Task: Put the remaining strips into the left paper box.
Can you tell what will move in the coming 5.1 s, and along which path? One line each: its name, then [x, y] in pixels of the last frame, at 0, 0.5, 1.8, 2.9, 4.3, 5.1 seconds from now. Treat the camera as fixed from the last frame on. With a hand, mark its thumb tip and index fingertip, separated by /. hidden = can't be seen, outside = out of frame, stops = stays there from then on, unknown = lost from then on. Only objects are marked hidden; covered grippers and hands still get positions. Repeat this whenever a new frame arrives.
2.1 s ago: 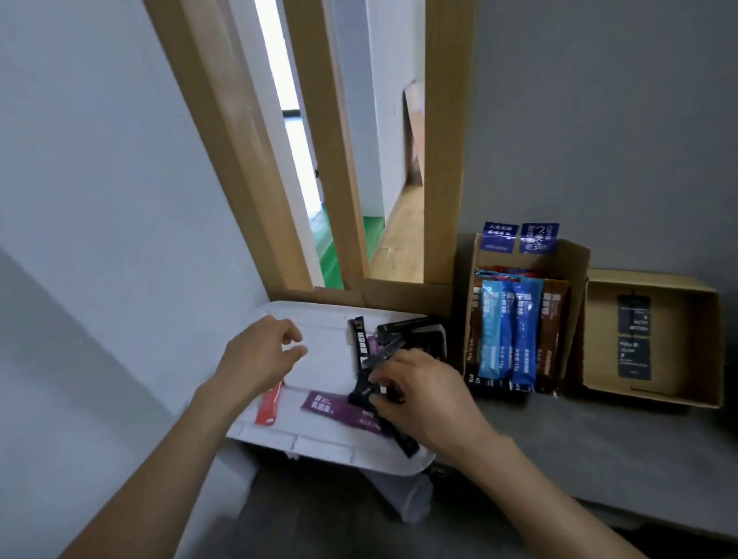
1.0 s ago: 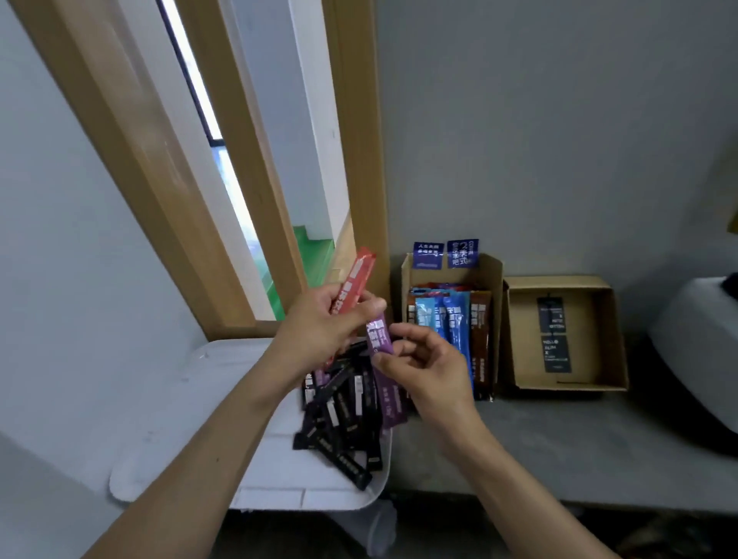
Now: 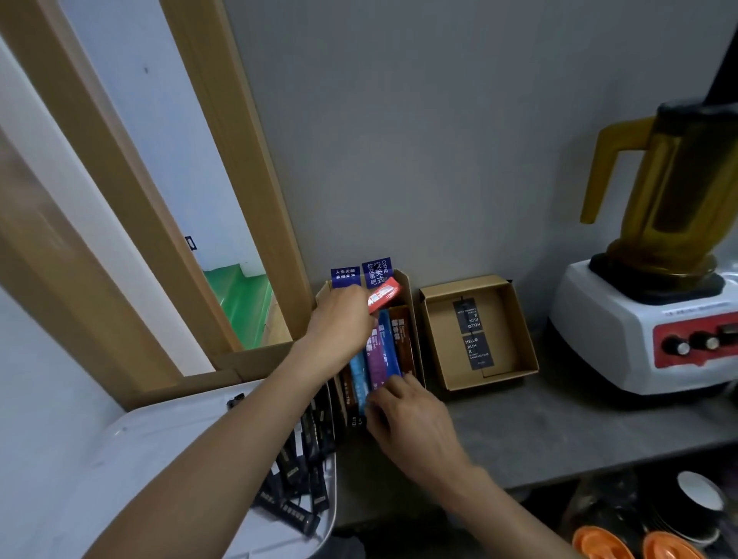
red sachet strip: [378, 299] [349, 309] [359, 348] [343, 371] [337, 383] [337, 383]
purple sachet strip: hidden hidden hidden hidden [248, 424] [203, 396]
large black sachet with white lettering: hidden hidden hidden hidden [225, 433] [180, 397]
large bunch of black strips: [288, 473] [288, 473] [288, 473] [288, 473] [266, 472] [262, 471]
left hand: [378, 316]/[369, 304] [351, 283]/[358, 290] [354, 303]/[356, 293] [363, 320]/[359, 298] [259, 425]/[244, 434] [194, 382]/[202, 387]
right hand: [363, 411]/[364, 394] [364, 403]/[366, 365] [365, 403]/[372, 386] [356, 420]/[347, 397] [272, 448]/[272, 435] [266, 448]/[271, 429]

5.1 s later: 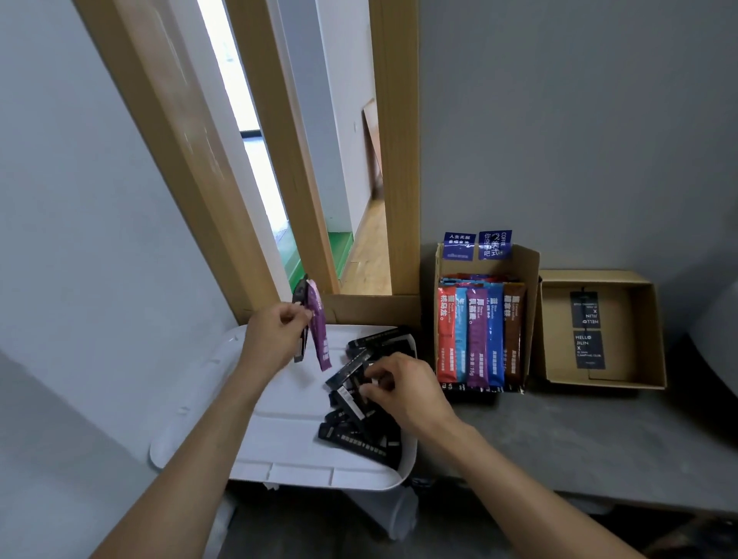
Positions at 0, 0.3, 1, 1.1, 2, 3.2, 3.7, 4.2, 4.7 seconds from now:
purple sachet strip: [318, 325] [376, 331] [477, 320] [491, 322] [506, 330] [474, 340] [477, 340] [486, 336] [501, 356]
large black sachet with white lettering: [301, 320] [365, 318] [450, 253] [455, 256] [507, 250] [479, 269] [483, 268] [496, 261] [494, 291]
large bunch of black strips: [357, 403] [381, 415] stops
left hand: [308, 312]/[313, 317] [359, 318]/[371, 312] [443, 268]/[441, 272] [444, 271]/[441, 276] [510, 266]/[499, 260] [489, 298]/[476, 272] [491, 298]/[480, 270] [473, 275]/[488, 278] [478, 291]/[485, 253]
right hand: [361, 385]/[366, 370] [393, 346]/[388, 345] [463, 378]/[476, 354] [481, 364]/[485, 347] [498, 346]/[506, 330] [467, 383]/[461, 366] [467, 384]/[462, 368] [471, 367]/[471, 355] [483, 341]/[498, 346]

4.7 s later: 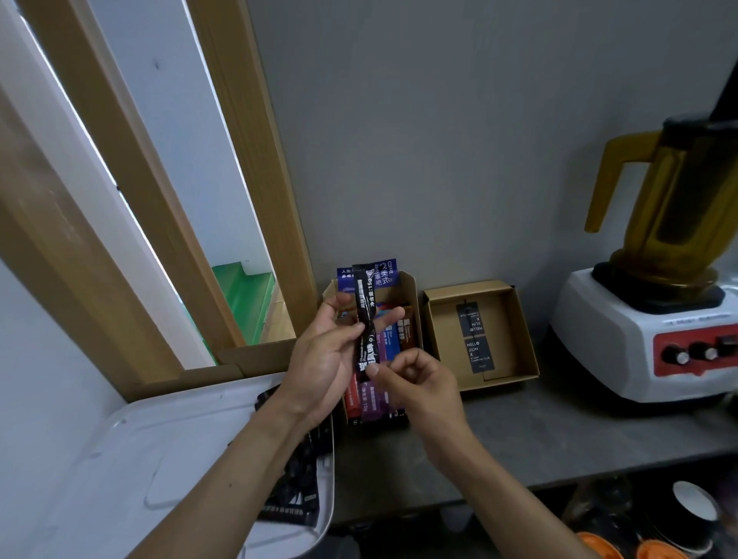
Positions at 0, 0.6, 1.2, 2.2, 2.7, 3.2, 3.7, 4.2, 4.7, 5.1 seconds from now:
purple sachet strip: [369, 399] [369, 399] [369, 399] [369, 399] [369, 399] [369, 399] [369, 399] outside outside [355, 438]
large black sachet with white lettering: [367, 323] [381, 359] [400, 364] [397, 363] [397, 361] [398, 372] [397, 383] stops
left hand: [361, 323]/[363, 286] [373, 314]/[374, 301] [403, 327]/[405, 315] [405, 323]/[399, 304] [400, 323]/[399, 303] [397, 335]/[389, 324] [373, 515]/[361, 515] outside outside [326, 381]/[324, 378]
right hand: [372, 371]/[387, 373] [402, 395]/[405, 385] [402, 432]/[395, 406] [400, 428]/[397, 402] [400, 424]/[396, 400] [400, 430]/[395, 412] [379, 514]/[383, 499] outside outside [381, 449]/[381, 425]

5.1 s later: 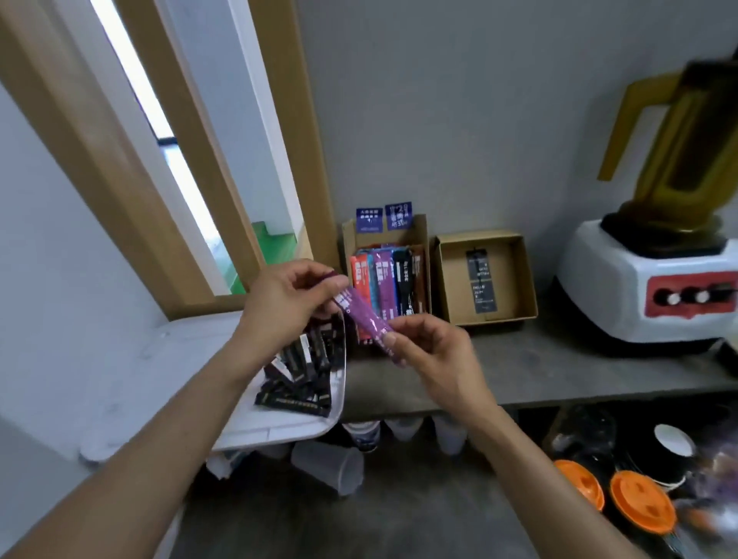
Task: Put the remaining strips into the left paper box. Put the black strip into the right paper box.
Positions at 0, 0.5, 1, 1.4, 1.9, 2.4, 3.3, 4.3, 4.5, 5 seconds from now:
purple sachet strip: [364, 317] [385, 213] [383, 193] [381, 198] stops
large bunch of black strips: [297, 371] [297, 371] [297, 371] [297, 371] [297, 371] [297, 371] [297, 371] [275, 362] [278, 365] [281, 360]
small bunch of black strips: [330, 346] [330, 346] [330, 346] [330, 346] [330, 346] [330, 346] [330, 346] [312, 352] [317, 357] [322, 354]
left hand: [343, 282]/[342, 280] [388, 179]/[390, 169] [376, 161]/[394, 154] [379, 167]/[385, 165] [375, 176]/[375, 172] [375, 164]/[378, 159] [353, 266]/[347, 264] [263, 379]/[266, 344] [269, 405]/[270, 322] [292, 378]/[280, 344]
right hand: [386, 341]/[387, 324] [387, 243]/[390, 225] [357, 233]/[373, 217] [362, 232]/[379, 210] [364, 232]/[380, 206] [364, 252]/[370, 232] [368, 302]/[372, 288] [307, 313]/[295, 307] [309, 319]/[300, 312] [314, 313]/[314, 307]

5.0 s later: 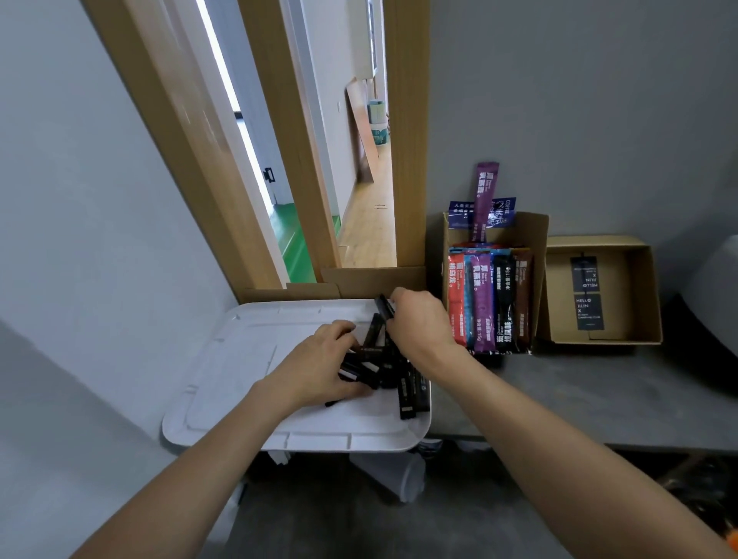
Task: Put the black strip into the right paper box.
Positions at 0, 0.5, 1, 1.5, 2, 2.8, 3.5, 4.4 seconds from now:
large bunch of black strips: [362, 367] [360, 364] [355, 351] [330, 322] [314, 325] [346, 353] [315, 342] [407, 268]
small bunch of black strips: [401, 363] [404, 377] [399, 375] [377, 364] [379, 351] [389, 331] [388, 355] [504, 344]
left hand: [373, 388]/[358, 348] [359, 380]/[346, 364] [359, 360]/[348, 351] [333, 329]/[330, 311] [339, 333]/[326, 320] [385, 382]/[354, 358] [343, 352]/[337, 359] [454, 274]/[442, 280]
right hand: [398, 319]/[397, 312] [421, 354]/[411, 358] [411, 354]/[403, 348] [371, 366]/[391, 341] [387, 334]/[390, 332] [375, 312]/[388, 317] [395, 348]/[399, 336] [467, 323]/[465, 329]

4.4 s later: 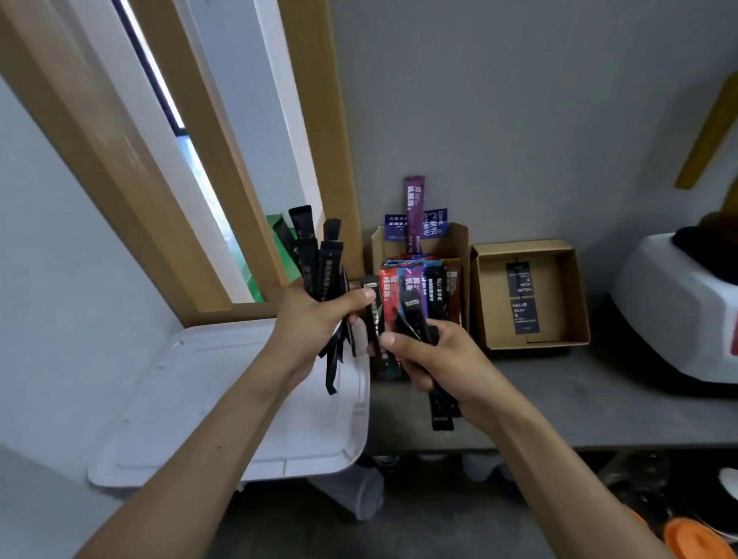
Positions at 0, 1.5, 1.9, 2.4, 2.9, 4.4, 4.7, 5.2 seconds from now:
large bunch of black strips: [323, 288] [474, 246] [496, 242] [517, 238] [511, 230] [534, 245] [539, 243] [502, 232]
small bunch of black strips: [428, 357] [503, 304] [578, 311] [594, 322] [586, 318] [573, 316] [578, 316] [600, 321]
slim black strip: [374, 317] [526, 292] [633, 283] stops
slim black strip: hidden hidden hidden [583, 303] [571, 301] stops
left hand: [370, 291]/[359, 298] [505, 243]/[506, 254] [539, 253]/[529, 245] [541, 261]/[525, 232] [533, 248]/[518, 224] [564, 276]/[550, 245] [560, 268]/[550, 234] [524, 246]/[507, 222]
right hand: [382, 340]/[384, 346] [495, 323]/[500, 311] [539, 307]/[538, 306] [559, 298]/[540, 309] [547, 316]/[539, 305] [532, 324]/[521, 277] [538, 321]/[522, 282] [562, 299]/[543, 303]

